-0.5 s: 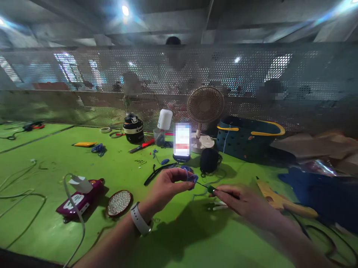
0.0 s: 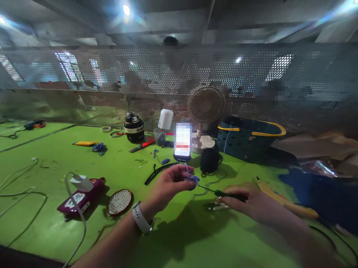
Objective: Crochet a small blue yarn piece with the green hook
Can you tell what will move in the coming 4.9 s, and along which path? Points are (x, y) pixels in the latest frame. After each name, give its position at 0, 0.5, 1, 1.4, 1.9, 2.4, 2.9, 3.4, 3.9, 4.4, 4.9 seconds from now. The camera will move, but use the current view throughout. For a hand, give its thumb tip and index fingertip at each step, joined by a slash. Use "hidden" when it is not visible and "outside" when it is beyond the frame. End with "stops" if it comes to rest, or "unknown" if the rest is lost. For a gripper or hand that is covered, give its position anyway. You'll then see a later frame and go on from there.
small blue crochet piece: (194, 180) (199, 186) (200, 188) (200, 187) (209, 196) (209, 202) (206, 191) (207, 189) (197, 178) stops
green-handled crochet hook: (224, 194) (213, 190) (221, 197) (216, 195) (224, 180) (218, 182) (220, 187) (208, 207) (221, 187) stops
left hand: (197, 185)/(194, 171) (202, 189)/(197, 176) (206, 193)/(199, 181) (207, 192)/(199, 182) (212, 205)/(206, 189) (209, 198)/(202, 191) (206, 191)/(208, 185) (208, 190)/(208, 185) (197, 179)/(196, 171) stops
right hand: (217, 199)/(217, 206) (203, 193)/(208, 197) (213, 195)/(209, 197) (204, 199)/(206, 196) (209, 184)/(211, 190) (204, 190)/(210, 196) (207, 198)/(211, 198) (203, 209)/(201, 212) (216, 184)/(223, 204) (211, 186)/(219, 202) (212, 186)/(216, 200)

